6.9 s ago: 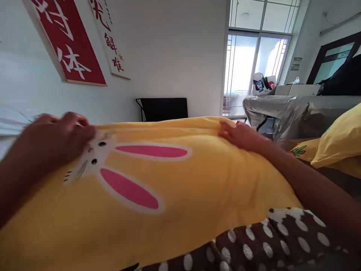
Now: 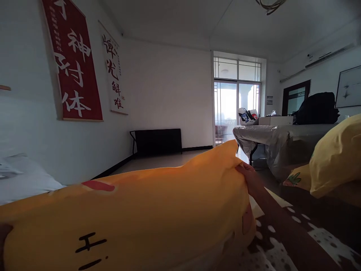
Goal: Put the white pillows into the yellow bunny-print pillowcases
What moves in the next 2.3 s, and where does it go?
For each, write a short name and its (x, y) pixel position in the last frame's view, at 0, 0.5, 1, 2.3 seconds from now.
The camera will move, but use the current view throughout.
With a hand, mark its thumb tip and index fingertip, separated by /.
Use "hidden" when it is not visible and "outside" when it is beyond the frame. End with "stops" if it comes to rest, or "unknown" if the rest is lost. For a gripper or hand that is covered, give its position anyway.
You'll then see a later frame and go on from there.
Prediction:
white pillow in yellow bunny-print pillowcase: (135, 217) (140, 216) (159, 206) (161, 207)
right hand: (234, 165)/(232, 165) (230, 161)/(230, 166) (232, 156)/(236, 166) (229, 155)/(228, 160)

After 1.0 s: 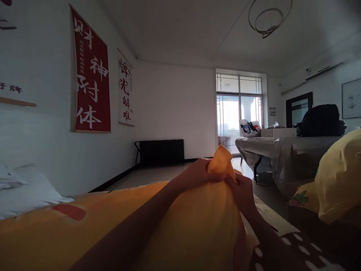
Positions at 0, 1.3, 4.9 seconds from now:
white pillow in yellow bunny-print pillowcase: (141, 230) (142, 230) (155, 266)
left hand: (223, 177)/(217, 177) (214, 183)/(209, 177) unknown
right hand: (224, 174)/(228, 185) (220, 173)/(220, 178) (250, 241)/(249, 245)

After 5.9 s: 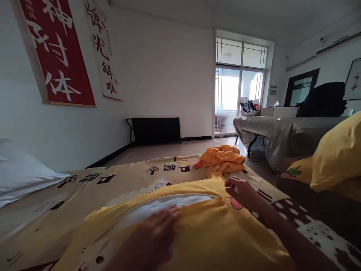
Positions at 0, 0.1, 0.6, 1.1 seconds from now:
white pillow in yellow bunny-print pillowcase: (172, 230) (165, 223) (170, 216) (168, 211)
left hand: (170, 235)/(183, 215) (202, 229)/(211, 209) (211, 226)/(217, 212) (215, 207)/(216, 205)
right hand: (228, 188)/(226, 189) (208, 181)/(207, 181) (210, 195)/(202, 189) (224, 182)/(221, 182)

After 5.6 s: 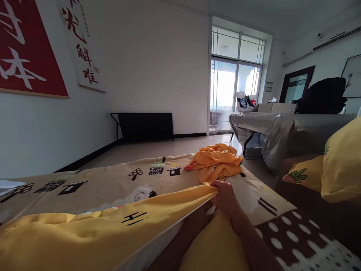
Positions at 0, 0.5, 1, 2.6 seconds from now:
white pillow in yellow bunny-print pillowcase: (130, 233) (128, 233) (128, 232) (132, 223)
left hand: (216, 210)/(218, 203) (217, 208)/(218, 202) (221, 211)/(220, 195) (219, 208)/(217, 204)

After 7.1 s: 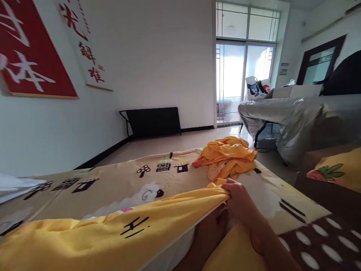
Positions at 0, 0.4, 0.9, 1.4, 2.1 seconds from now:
left hand: (226, 212)/(230, 200) (226, 203)/(226, 197) (230, 214)/(236, 206) (224, 209)/(227, 199) (226, 212)/(229, 196)
right hand: (230, 199)/(224, 201) (230, 197)/(218, 193) (230, 199)/(217, 192) (230, 198)/(218, 191) (231, 197)/(222, 197)

